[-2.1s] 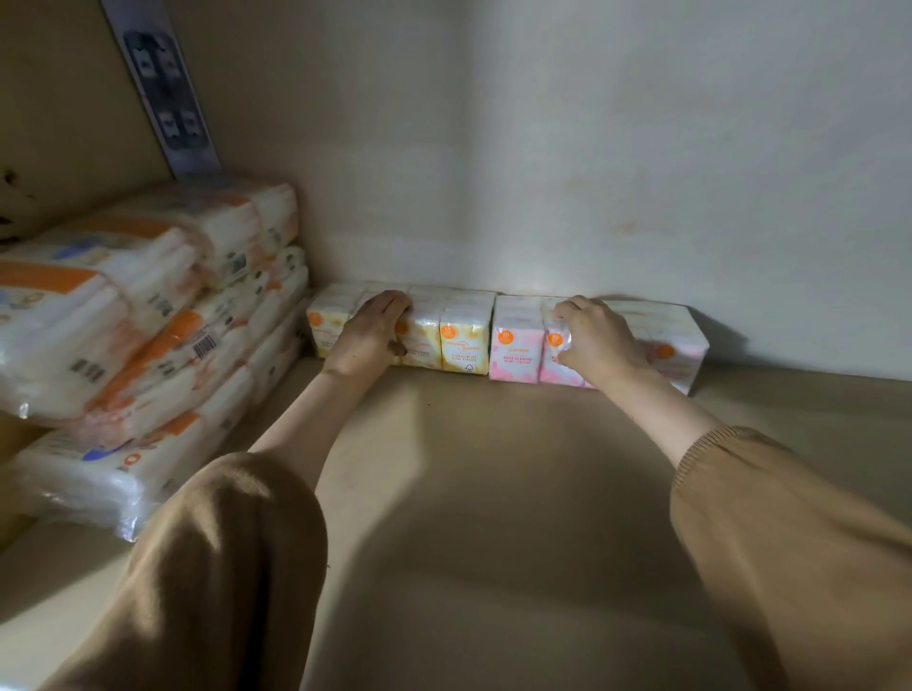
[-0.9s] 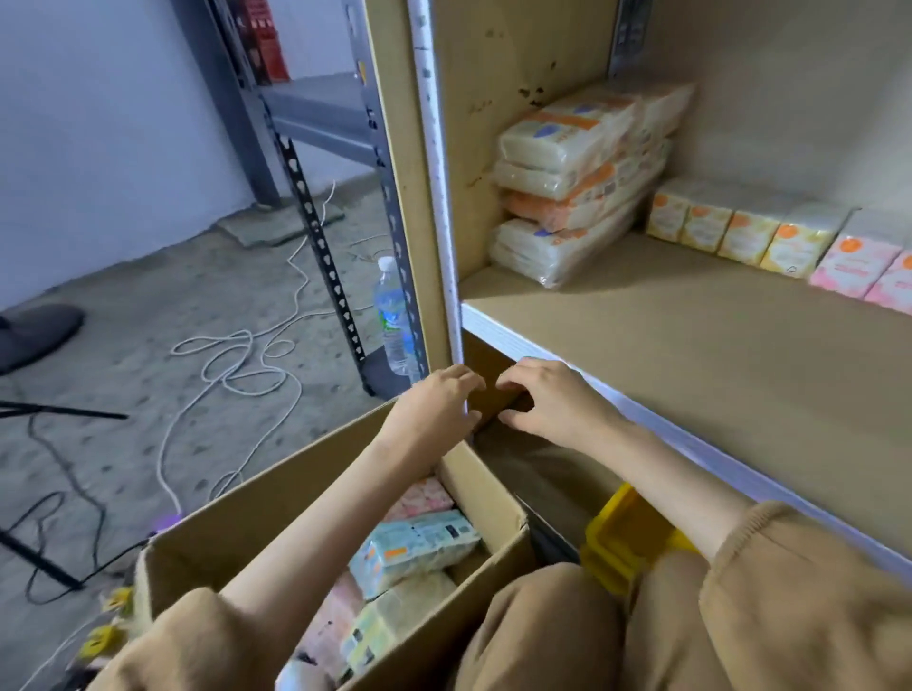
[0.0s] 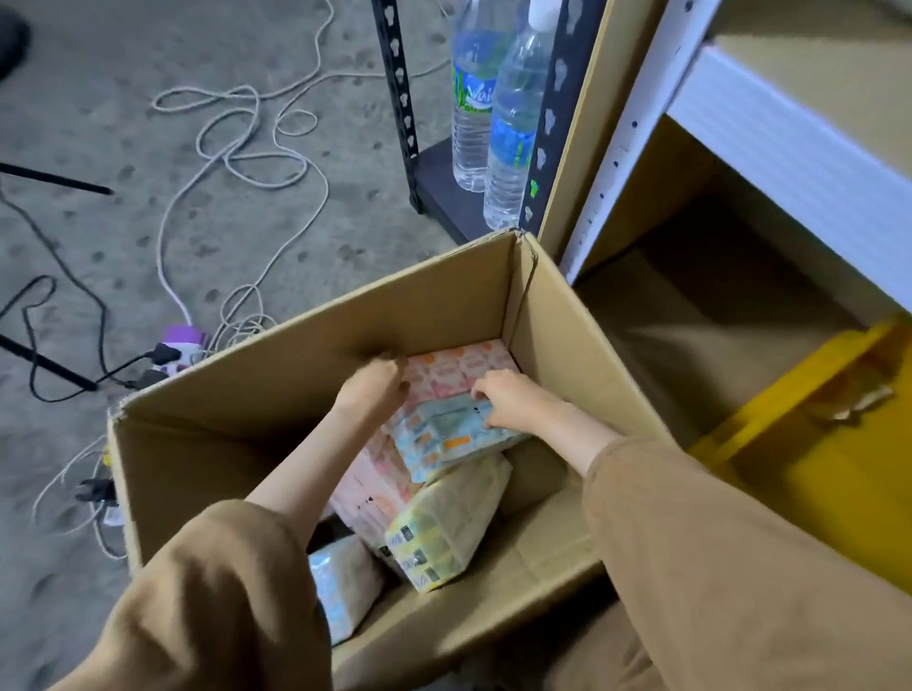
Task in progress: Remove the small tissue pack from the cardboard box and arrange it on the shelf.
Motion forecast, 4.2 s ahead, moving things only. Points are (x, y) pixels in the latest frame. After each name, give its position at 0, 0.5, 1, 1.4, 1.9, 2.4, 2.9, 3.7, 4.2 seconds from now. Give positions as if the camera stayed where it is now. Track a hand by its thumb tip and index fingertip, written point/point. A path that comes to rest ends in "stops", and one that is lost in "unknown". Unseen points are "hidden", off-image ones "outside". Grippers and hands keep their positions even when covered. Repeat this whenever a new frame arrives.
pink tissue multipack: (445, 375) (448, 385) (427, 400) (353, 425) (363, 418) (361, 420) (367, 424) (187, 450) outside
blue tissue multipack: (456, 432) (467, 449) (471, 464) (489, 466) (496, 465) (497, 504) (503, 516) (530, 467) hidden
left hand: (402, 386)/(398, 371) (422, 397)/(407, 372) (387, 409)/(391, 388) (285, 512)/(305, 483) (366, 447)/(362, 377) (375, 448)/(362, 383) (377, 455)/(366, 392) (248, 523)/(217, 360) unknown
right hand: (490, 416)/(476, 396) (479, 452)/(475, 416) (488, 454)/(484, 436) (514, 473)/(513, 471) (511, 458)/(475, 426) (506, 503)/(467, 472) (509, 526)/(468, 488) (503, 500)/(493, 434) unknown

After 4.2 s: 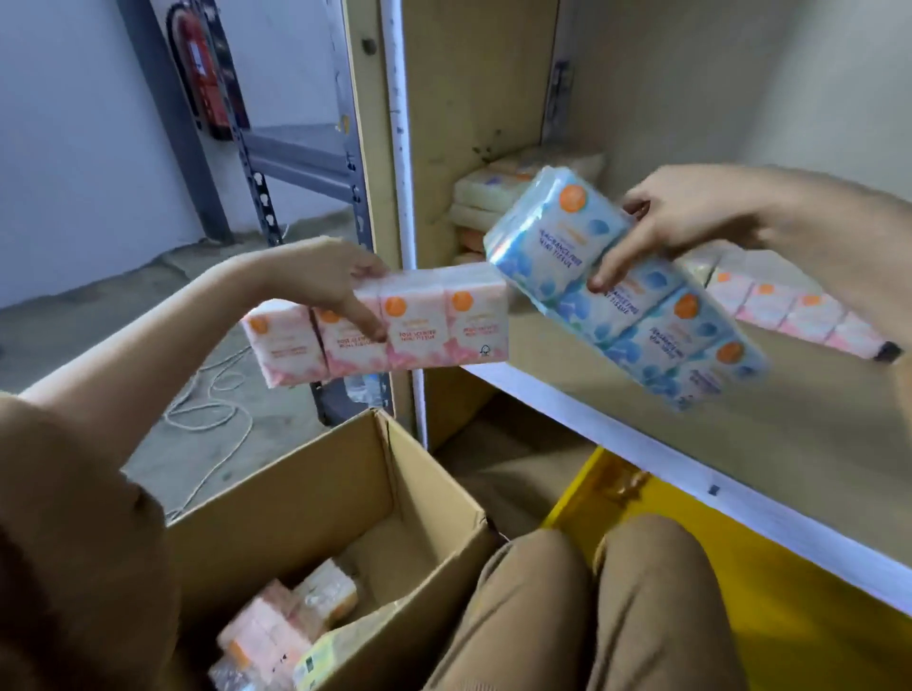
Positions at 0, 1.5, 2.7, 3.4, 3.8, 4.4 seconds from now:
yellow tissue multipack: (698, 264) (698, 264) (698, 264) (681, 220) (662, 226) (667, 223)
pink tissue multipack: (798, 311) (798, 311) (798, 311) (812, 289) (795, 279) (810, 257)
pink tissue multipack: (379, 325) (626, 331) (614, 280) (609, 285) (605, 276) (605, 276)
blue tissue multipack: (621, 289) (889, 402) (794, 307) (787, 317) (795, 320) (795, 320)
left hand: (383, 334)/(389, 287) (630, 337)/(647, 301) (609, 285)/(629, 254) (669, 251)/(671, 250) (652, 244)/(659, 245) (608, 269)/(616, 265)
right hand: (583, 293)/(595, 271) (848, 410)/(855, 377) (773, 314)/(774, 294) (792, 287)/(796, 283) (773, 282)/(775, 278) (662, 283)/(660, 271)

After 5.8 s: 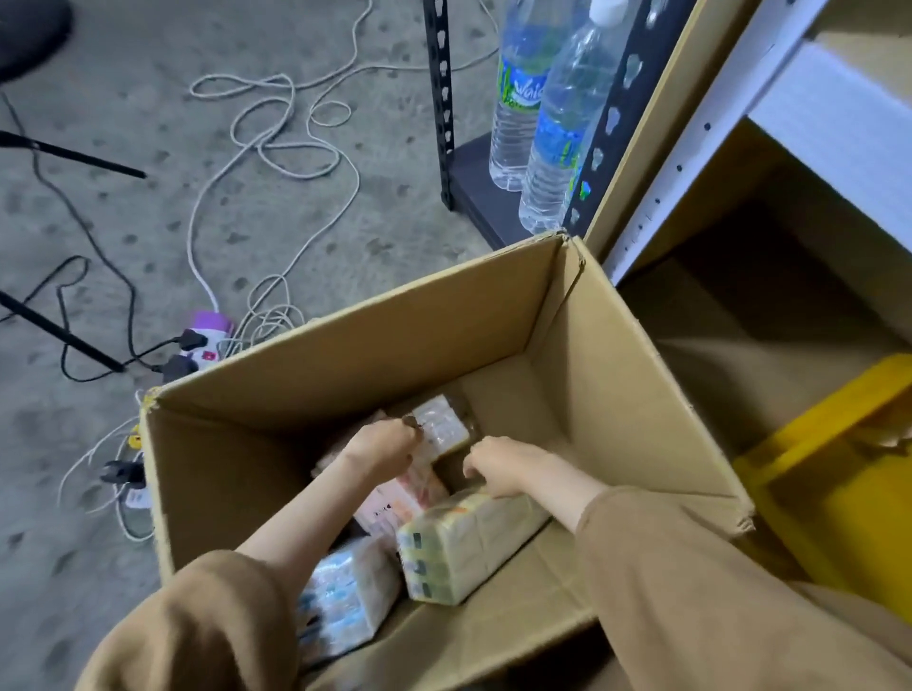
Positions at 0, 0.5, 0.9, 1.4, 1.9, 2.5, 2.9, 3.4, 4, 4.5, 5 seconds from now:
pink tissue multipack: (396, 499) (387, 496) (382, 475) (382, 486) (385, 484) (387, 511) (341, 566) hidden hidden outside hidden
yellow-green tissue multipack: (470, 539) (468, 546) (487, 517) (519, 511) (516, 511) (528, 461) (557, 479) hidden hidden hidden hidden
left hand: (398, 445)/(410, 438) (397, 463)/(394, 440) (360, 473)/(357, 464) (413, 500)/(390, 429) (404, 510)/(392, 445) (398, 516)/(387, 458) (356, 542)/(365, 469) (510, 477)/(556, 262) unknown
right hand: (496, 473)/(472, 472) (477, 518)/(462, 499) (512, 518)/(483, 471) (517, 528)/(507, 486) (499, 527)/(504, 503) (496, 472)/(508, 449) (479, 454)/(524, 417) unknown

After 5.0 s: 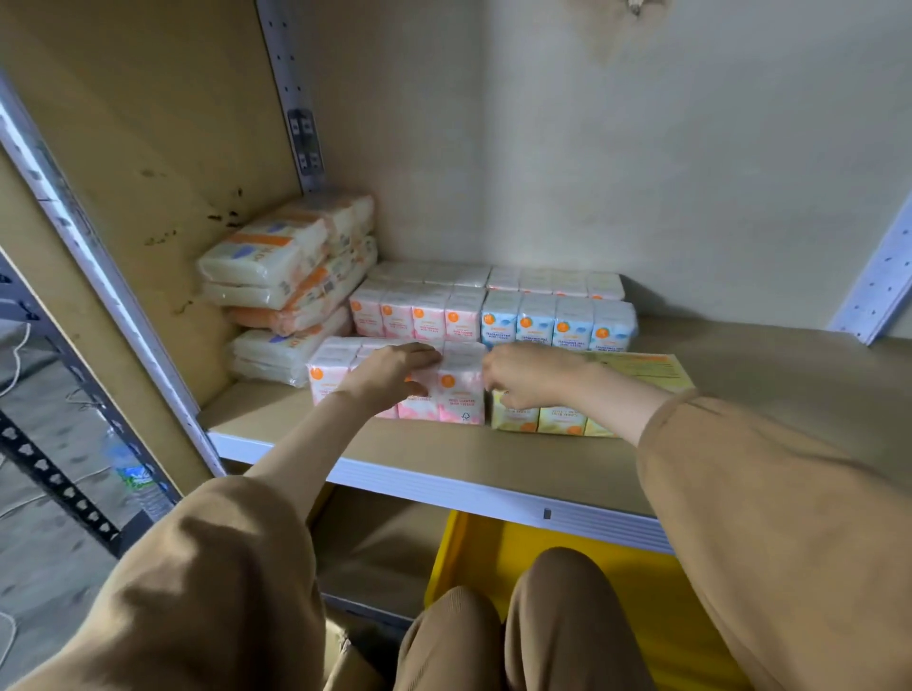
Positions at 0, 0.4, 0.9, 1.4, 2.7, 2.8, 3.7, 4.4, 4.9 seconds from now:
pink tissue multipack: (398, 379) (393, 375) (391, 374) (390, 373) (398, 353) (397, 349) (399, 346) (396, 331) (396, 331)
yellow-green tissue multipack: (591, 395) (588, 388) (556, 314) (587, 338) (557, 358) (553, 353) (553, 350) (518, 362) hidden
left hand: (426, 386)/(440, 349) (420, 383)/(432, 345) (417, 384)/(429, 345) (418, 383)/(428, 344) (401, 364)/(405, 328) (399, 359)/(402, 325) (420, 353)/(402, 322) (308, 445)/(305, 414) outside
right hand: (517, 380)/(499, 386) (492, 402)/(483, 391) (561, 238)/(563, 228) (650, 304)/(664, 291) (565, 365)/(558, 346) (560, 360)/(554, 342) (560, 360)/(550, 338) (363, 413)/(360, 399) outside/(114, 671)

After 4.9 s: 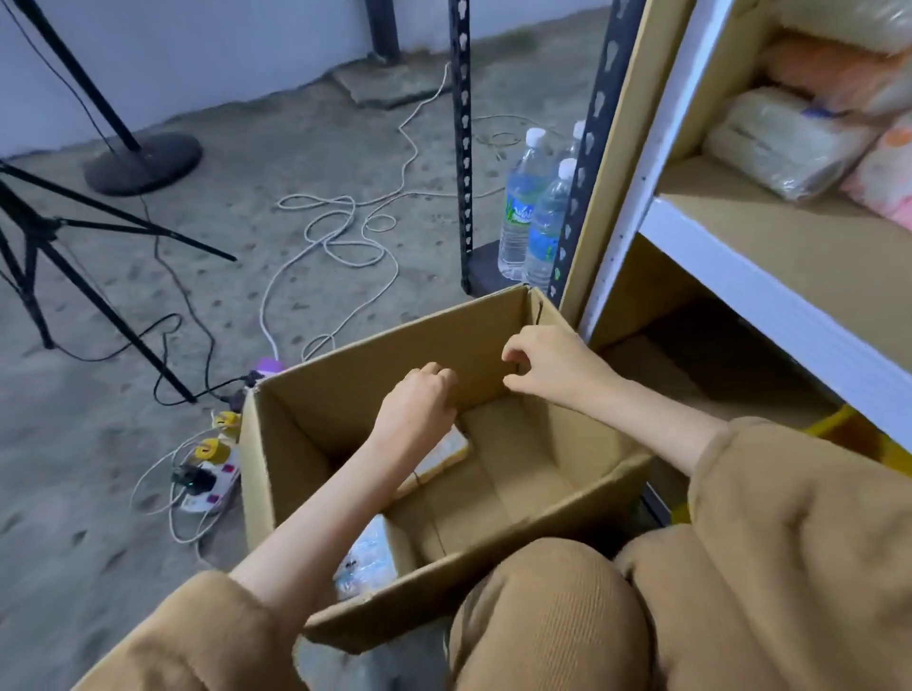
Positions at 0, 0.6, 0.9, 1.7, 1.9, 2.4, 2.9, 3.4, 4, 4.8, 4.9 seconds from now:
blue tissue multipack: (370, 558) (370, 558) (370, 558) (388, 538) (406, 487) (420, 504) (419, 512) (447, 513) (433, 489) (580, 364) (683, 325)
yellow-orange tissue multipack: (436, 456) (436, 456) (403, 458) (490, 433) (496, 434) (497, 446) (495, 455) (506, 439) (511, 393) outside outside
left hand: (443, 402)/(452, 382) (394, 465)/(394, 446) (389, 468)/(390, 448) (400, 520)/(383, 510) (412, 486)/(405, 478) (422, 500)/(393, 491) (426, 526)/(418, 523) (455, 525)/(442, 526) (440, 508)/(433, 471) (553, 373)/(568, 290) (629, 337)/(647, 254)
right hand: (503, 370)/(500, 353) (443, 440)/(431, 422) (447, 457)/(418, 424) (505, 448)/(511, 425) (508, 449)/(523, 428) (518, 471)/(525, 428) (483, 479)/(501, 431) (492, 448)/(506, 432) (497, 401)/(504, 388) outside outside

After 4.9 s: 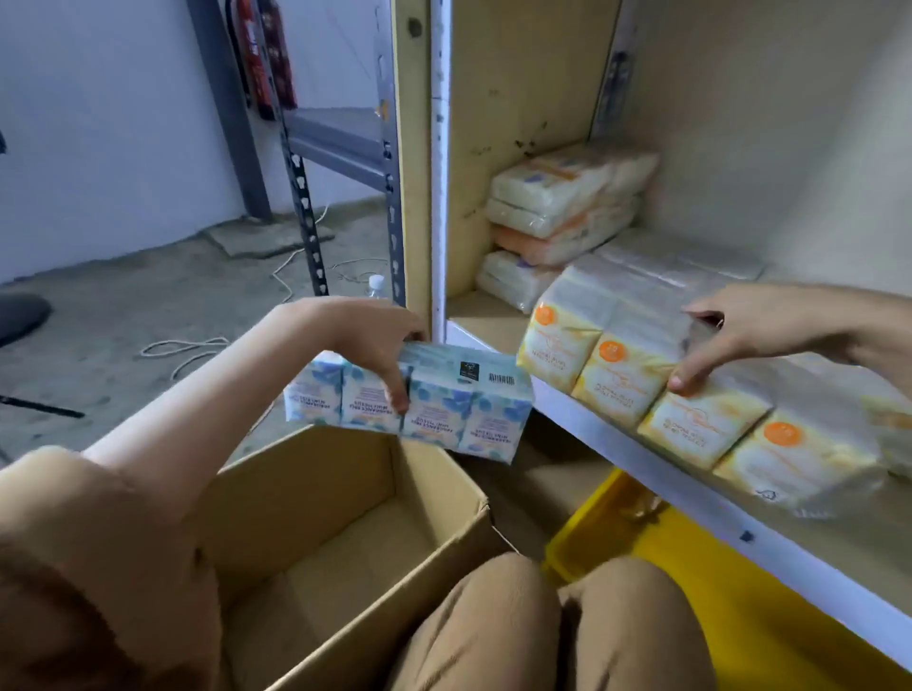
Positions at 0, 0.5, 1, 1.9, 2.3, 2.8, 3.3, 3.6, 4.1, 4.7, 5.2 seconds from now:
blue tissue multipack: (409, 398) (609, 326) (628, 338) (632, 321) (688, 286) (621, 336) (626, 334) (623, 328) (619, 323) (625, 324) (624, 329)
yellow-orange tissue multipack: (691, 385) outside outside outside outside outside outside (863, 454) (830, 428) (835, 430) (841, 437)
left hand: (409, 413)/(422, 359) (594, 344)/(621, 294) (605, 361)/(645, 302) (710, 347)/(719, 359) (660, 239)/(656, 207) (561, 334)/(537, 302) (618, 355)/(651, 308) (612, 344)/(648, 303) (609, 340)/(644, 298) (649, 352)/(670, 314) (694, 430)/(706, 398)
right hand: (661, 403)/(708, 367) (905, 475)/outside (897, 502)/outside (822, 465)/(840, 419) (820, 461)/(838, 409) (831, 459)/(856, 413) (892, 494)/(899, 458) (847, 458)/(851, 430) (805, 430)/(821, 409) (838, 423)/(847, 395) (834, 481)/(849, 469)

